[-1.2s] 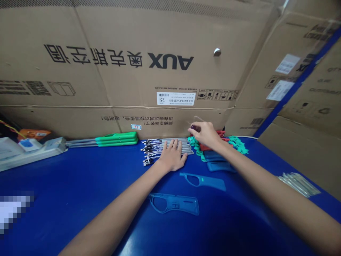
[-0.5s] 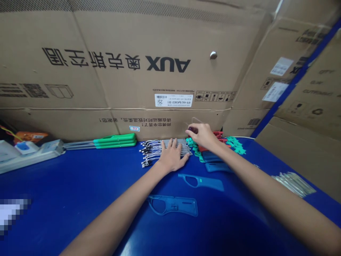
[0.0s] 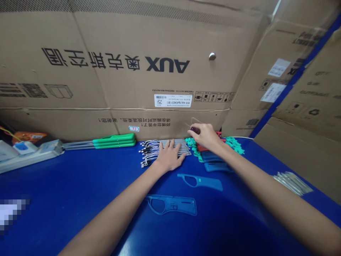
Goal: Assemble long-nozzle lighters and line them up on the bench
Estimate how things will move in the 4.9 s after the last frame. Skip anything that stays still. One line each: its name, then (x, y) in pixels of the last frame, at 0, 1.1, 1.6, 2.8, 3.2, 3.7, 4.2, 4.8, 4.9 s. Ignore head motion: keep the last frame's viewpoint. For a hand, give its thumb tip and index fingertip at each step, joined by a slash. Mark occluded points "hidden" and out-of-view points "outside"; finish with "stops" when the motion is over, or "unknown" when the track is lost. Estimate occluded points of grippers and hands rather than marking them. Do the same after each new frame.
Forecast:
small purple-handled screwdriver: (195, 130) (194, 131) (191, 133) (193, 133) (193, 129) (191, 129) (192, 129) (198, 151) (199, 156)
right hand: (188, 131)/(188, 133) (187, 132)/(187, 134) (185, 134)/(185, 137) (188, 133)/(187, 134) (187, 129)/(187, 130) (185, 130)/(186, 131) (186, 129)/(186, 132) (214, 146)/(204, 144) (207, 165)/(200, 163)

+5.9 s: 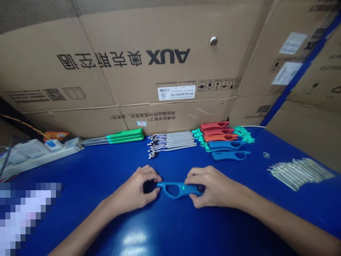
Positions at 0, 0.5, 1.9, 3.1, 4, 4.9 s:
small purple-handled screwdriver: (201, 188) (200, 188) hidden (208, 181) (201, 183) hidden
blue lighter shell half, smooth outer face: (182, 189) (181, 188) (181, 190) (181, 180) (147, 238) (235, 155)
blue lighter shell half, ribbed inner face: (181, 193) (180, 192) (180, 193) (181, 184) (150, 242) (235, 158)
left hand: (159, 188)/(162, 186) (158, 185)/(162, 185) (158, 188)/(161, 187) (161, 181)/(158, 187) (163, 184)/(163, 196) (166, 180)/(167, 190)
right hand: (194, 197)/(185, 191) (192, 196)/(183, 189) (191, 197)/(185, 195) (193, 185)/(197, 186) (180, 212)/(171, 209) (244, 158)/(237, 158)

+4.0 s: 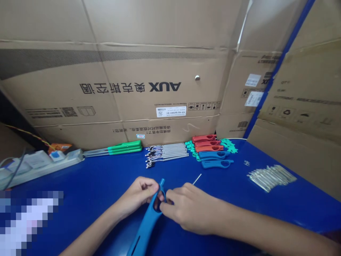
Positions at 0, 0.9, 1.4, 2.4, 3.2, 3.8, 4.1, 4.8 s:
small purple-handled screwdriver: (191, 186) hidden hidden (241, 182) (190, 160) (196, 158) (194, 161) (190, 166)
blue lighter shell half, smooth outer face: (148, 220) (218, 162) (218, 162) stops
blue lighter shell half, ribbed inner face: (150, 223) (218, 165) (218, 165) (218, 162) stops
green long-nozzle lighter: hidden hidden hidden (119, 149) (163, 192) (158, 189) (160, 191) (161, 192)
left hand: (160, 185)/(160, 198) (163, 183)/(162, 194) (163, 184)/(162, 194) (120, 147)/(121, 149) (170, 191)/(173, 184) (168, 191)/(170, 188) (168, 195)/(168, 192) (162, 198)/(168, 195)
right hand: (173, 209)/(166, 209) (228, 166)/(223, 166) (226, 166)/(223, 165) (225, 181)/(222, 181) (183, 156)/(182, 154) (192, 156)/(190, 152) (189, 159)/(187, 156) (184, 163)/(184, 162)

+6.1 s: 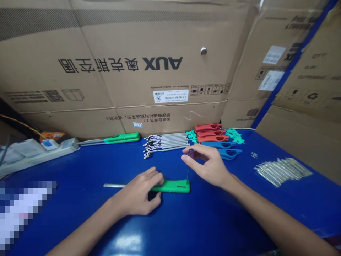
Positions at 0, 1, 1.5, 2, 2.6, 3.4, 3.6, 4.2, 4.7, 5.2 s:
left hand: (157, 192)/(159, 191) (165, 192)/(169, 183) (165, 192)/(169, 184) (165, 191)/(169, 183) (165, 191)/(168, 183) (165, 191)/(168, 183) (165, 191)/(168, 183) (186, 186)/(186, 182) (185, 186)/(185, 184) (185, 187)/(187, 178)
right hand: (183, 156)/(183, 155) (184, 161)/(185, 158) (184, 166)/(183, 163) (187, 163)/(180, 154) (188, 165)/(178, 158) (190, 165)/(179, 157) (186, 164)/(178, 151) (189, 165)/(180, 151) (189, 170)/(178, 160) (188, 170)/(179, 156)

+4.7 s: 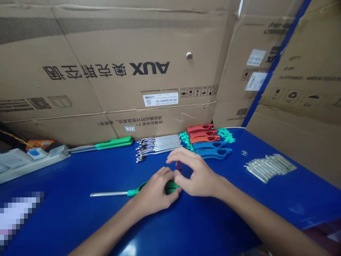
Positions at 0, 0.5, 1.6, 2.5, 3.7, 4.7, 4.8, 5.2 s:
small purple-handled screwdriver: (178, 167) (174, 166) (174, 165) (173, 167) (180, 158) (254, 142) (254, 143) (252, 139)
left hand: (176, 188)/(176, 186) (176, 190)/(179, 180) (177, 190)/(177, 184) (177, 190)/(176, 185) (175, 176)/(173, 184) (153, 176)/(152, 180) (151, 177)/(151, 182) (150, 195)/(155, 175)
right hand: (177, 172)/(165, 163) (176, 172)/(166, 159) (174, 169)/(165, 157) (174, 170)/(164, 158) (184, 160)/(172, 157) (245, 145)/(246, 149) (247, 146)/(248, 150) (243, 141)/(241, 142)

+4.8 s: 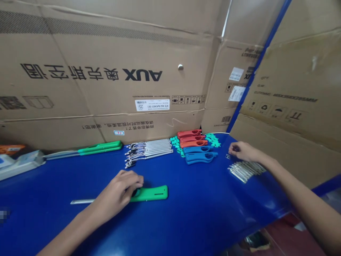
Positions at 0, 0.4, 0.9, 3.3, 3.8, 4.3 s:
green long-nozzle lighter: (132, 196) (132, 196) (137, 195) hidden hidden (204, 195)
left hand: (141, 183)/(141, 188) (139, 202)/(145, 181) (143, 205)/(145, 189) unknown
right hand: (230, 151)/(231, 154) (227, 146)/(225, 147) (158, 206)/(156, 191) unknown

